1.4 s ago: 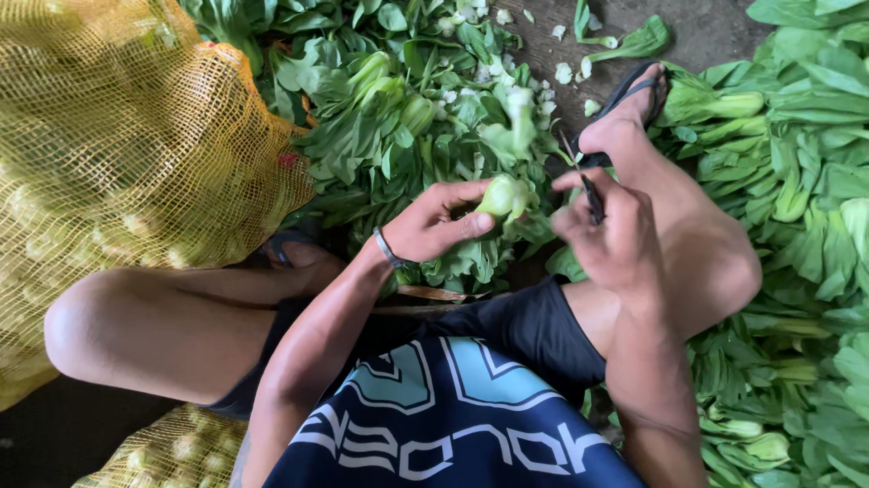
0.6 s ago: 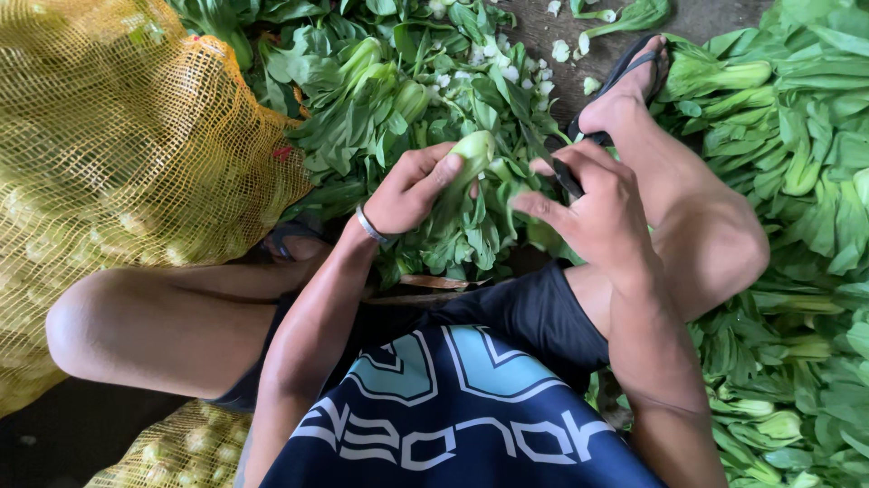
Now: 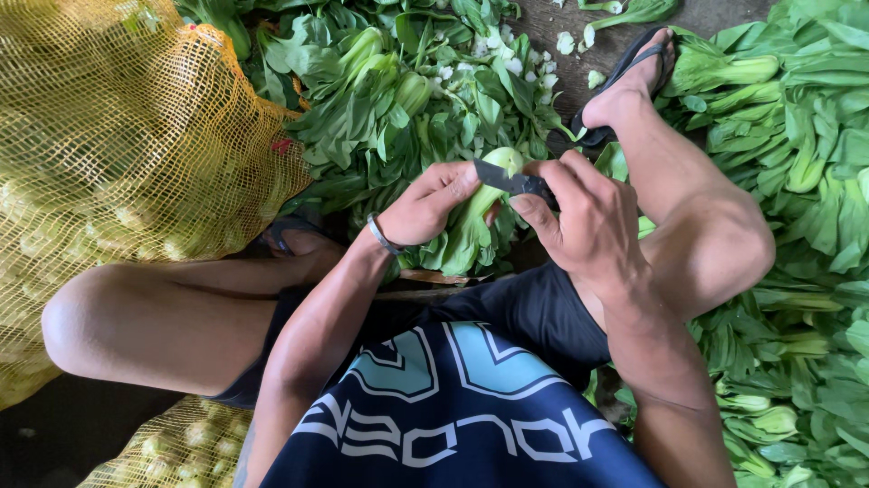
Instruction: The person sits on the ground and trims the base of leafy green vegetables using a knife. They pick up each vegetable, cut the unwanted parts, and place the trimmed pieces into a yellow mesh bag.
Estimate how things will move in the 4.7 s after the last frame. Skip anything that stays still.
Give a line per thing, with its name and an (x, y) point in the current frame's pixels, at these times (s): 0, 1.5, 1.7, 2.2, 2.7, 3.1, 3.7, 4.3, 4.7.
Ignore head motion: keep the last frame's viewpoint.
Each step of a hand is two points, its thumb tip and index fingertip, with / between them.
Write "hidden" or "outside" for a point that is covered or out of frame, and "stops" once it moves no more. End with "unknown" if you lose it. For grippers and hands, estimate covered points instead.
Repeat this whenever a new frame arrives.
black-handled knife: (516, 183) (747, 188) (737, 181) (565, 134) (595, 153) (605, 151) (635, 142) (531, 181) (527, 177)
large bok choy: (372, 84) (372, 89) (360, 108) (492, 157) (543, 172) (556, 195) (551, 214) (509, 146) (510, 157)
left hand: (474, 172)/(498, 199) (392, 94)/(362, 61) (377, 92)/(352, 54) (451, 152)/(467, 115) (533, 191)/(520, 106) (535, 137)/(536, 111) (499, 131)/(520, 79) (525, 193)/(503, 120) (530, 199)/(505, 124)
right hand: (513, 198)/(530, 170) (777, 157)/(787, 114) (711, 165)/(730, 127) (509, 195)/(553, 97) (524, 193)/(566, 129) (542, 197)/(564, 147) (586, 216)/(572, 155) (531, 193)/(549, 172) (529, 191)/(555, 176)

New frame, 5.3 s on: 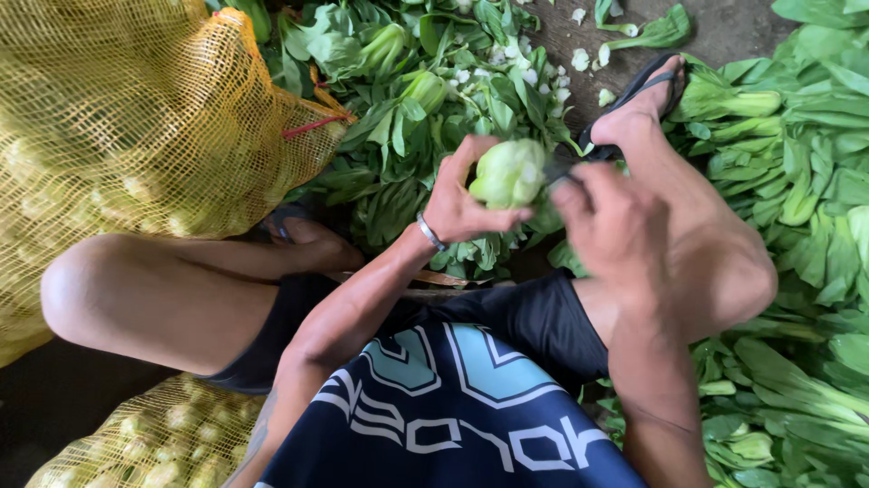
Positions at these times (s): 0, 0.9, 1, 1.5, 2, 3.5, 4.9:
black-handled knife: (563, 172) (588, 185) (583, 179) (570, 170) (598, 148) (526, 186) (584, 183)
large bok choy: (508, 176) (523, 186) (520, 184) (475, 129) (531, 182) (480, 195) (498, 208)
left hand: (530, 220)/(507, 145) (516, 225)/(526, 152) (514, 222)/(525, 150) (509, 165)/(471, 85) (516, 201)/(532, 123) (470, 186)/(512, 167) (500, 236)/(527, 183)
right hand: (564, 181)/(581, 174) (536, 212)/(556, 143) (525, 213)/(546, 151) (519, 197)/(547, 151) (560, 192)/(564, 132) (519, 191)/(551, 185) (556, 195)/(557, 172)

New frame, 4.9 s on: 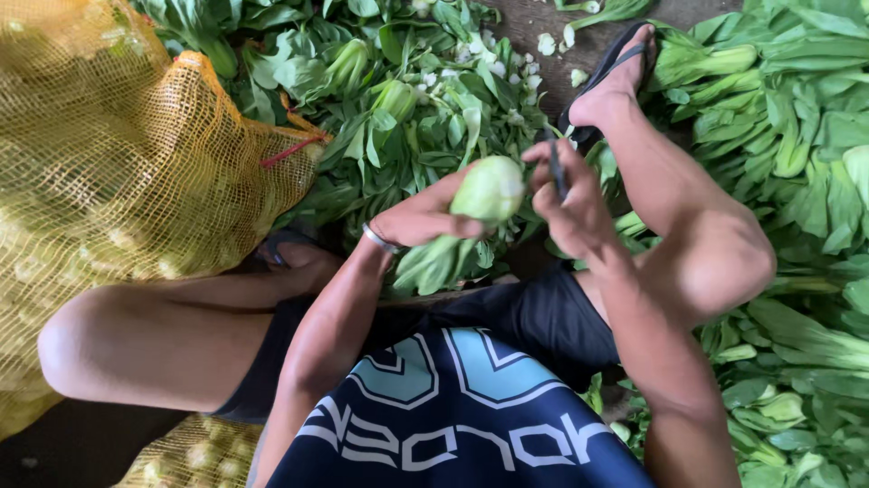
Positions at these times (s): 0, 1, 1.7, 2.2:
black-handled knife: (557, 169) (731, 155) (489, 173) (473, 186)
medium bok choy: (391, 107) (381, 108) (426, 149) (435, 166)
left hand: (479, 234)/(503, 177) (387, 130)/(353, 112) (448, 185)/(437, 116) (468, 214)/(462, 145)
right hand: (529, 186)/(529, 162) (706, 164)/(696, 126) (487, 186)/(497, 152) (472, 197)/(499, 170)

